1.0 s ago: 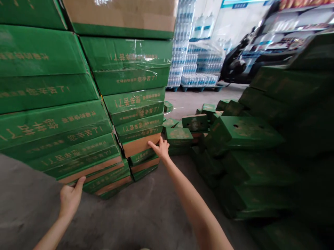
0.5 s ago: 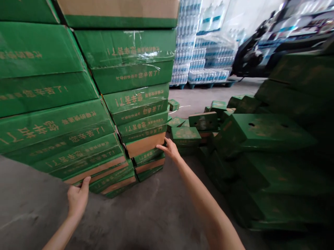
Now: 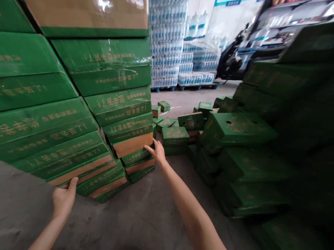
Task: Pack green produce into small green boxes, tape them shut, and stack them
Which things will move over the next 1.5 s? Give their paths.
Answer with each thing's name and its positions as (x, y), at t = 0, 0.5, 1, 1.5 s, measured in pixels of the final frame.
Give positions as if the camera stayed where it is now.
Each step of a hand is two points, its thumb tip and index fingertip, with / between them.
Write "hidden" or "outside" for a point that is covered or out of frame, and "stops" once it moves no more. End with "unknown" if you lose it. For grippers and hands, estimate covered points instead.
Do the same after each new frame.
left hand: (77, 177)/(74, 184) (78, 174)/(79, 176) (81, 171)/(83, 177) (80, 170)/(82, 173)
right hand: (145, 145)/(151, 138) (126, 163)/(131, 156) (115, 160)/(120, 163) (115, 160)/(120, 162)

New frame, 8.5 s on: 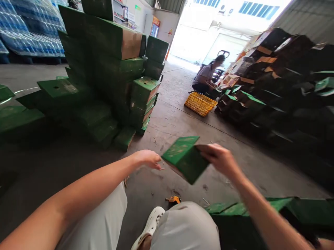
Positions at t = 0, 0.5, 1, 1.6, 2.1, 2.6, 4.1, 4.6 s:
small green cardboard box: (185, 159) (153, 172) (151, 173) (149, 177) (150, 183) stops
bunch of dark green produce: hidden (152, 170) (152, 170) (152, 170) (148, 177) (147, 179) (150, 185) (151, 189)
right hand: (201, 148)/(198, 148) (153, 191)/(150, 190) (167, 206)/(168, 200) (149, 183)/(149, 171) (148, 181)/(152, 178) (148, 182)/(151, 176) (169, 188)/(169, 191) unknown

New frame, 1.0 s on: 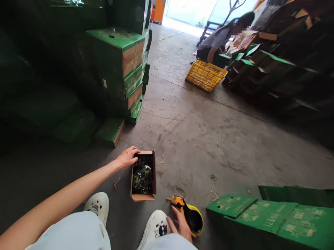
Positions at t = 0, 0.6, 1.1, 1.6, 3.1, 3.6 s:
small green cardboard box: (143, 176) (140, 182) (142, 188) (142, 188) (137, 194) (140, 191)
bunch of dark green produce: (142, 176) (142, 176) (135, 187) (135, 187) (141, 194) (144, 198)
left hand: (137, 157)/(140, 152) (119, 181)/(125, 165) (127, 190)/(126, 188) (127, 188)/(129, 188) (127, 183)/(129, 183) (140, 187)/(142, 182)
right hand: (165, 216)/(167, 205) (140, 190)/(141, 173) (140, 185)/(145, 180) (139, 187)/(143, 178) (166, 200)/(166, 205) unknown

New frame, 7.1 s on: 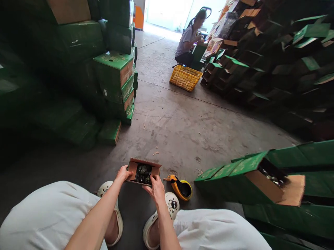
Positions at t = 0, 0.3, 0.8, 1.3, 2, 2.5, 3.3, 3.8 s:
left hand: (133, 172)/(129, 166) (133, 172)/(130, 166) (134, 165)/(132, 161) (143, 169)/(147, 168) (143, 170)/(146, 168) (144, 170)/(146, 169) (145, 170)/(147, 172) (141, 173)/(147, 167)
right hand: (145, 186)/(148, 177) (145, 173)/(147, 171) (155, 173)/(152, 171) (152, 172)/(151, 172) unknown

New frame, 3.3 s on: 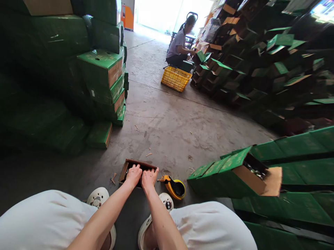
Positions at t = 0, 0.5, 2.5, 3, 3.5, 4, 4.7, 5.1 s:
left hand: (137, 172)/(139, 174) (134, 175)/(140, 168) (124, 173)/(123, 166) (129, 174)/(125, 167) (127, 173)/(125, 166) (128, 172)/(124, 166) (127, 173)/(121, 163) (132, 177)/(132, 165)
right hand: (144, 174)/(144, 175) (141, 180)/(141, 171) (152, 176)/(154, 174) (142, 183)/(145, 184) (142, 179)/(146, 182) (145, 171)/(147, 167) (142, 180)/(140, 173) (142, 181)/(140, 172)

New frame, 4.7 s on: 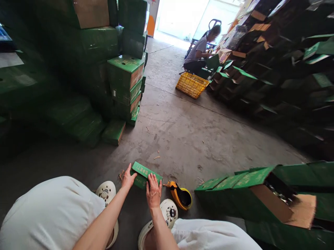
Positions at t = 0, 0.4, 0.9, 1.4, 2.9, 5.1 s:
small green cardboard box: (146, 176) (146, 177) (144, 184) (144, 189) (141, 198) (144, 196)
bunch of dark green produce: (145, 180) (145, 180) (145, 180) (145, 180) (158, 199) (145, 202)
left hand: (135, 173)/(130, 162) (139, 177)/(141, 166) (134, 181)/(135, 176) (123, 187)/(126, 187) (152, 211)/(150, 212) unknown
right hand: (149, 182)/(147, 175) (148, 184)/(147, 174) (149, 191)/(147, 195) (152, 194)/(152, 192) (166, 195)/(164, 193) (158, 204)/(158, 206)

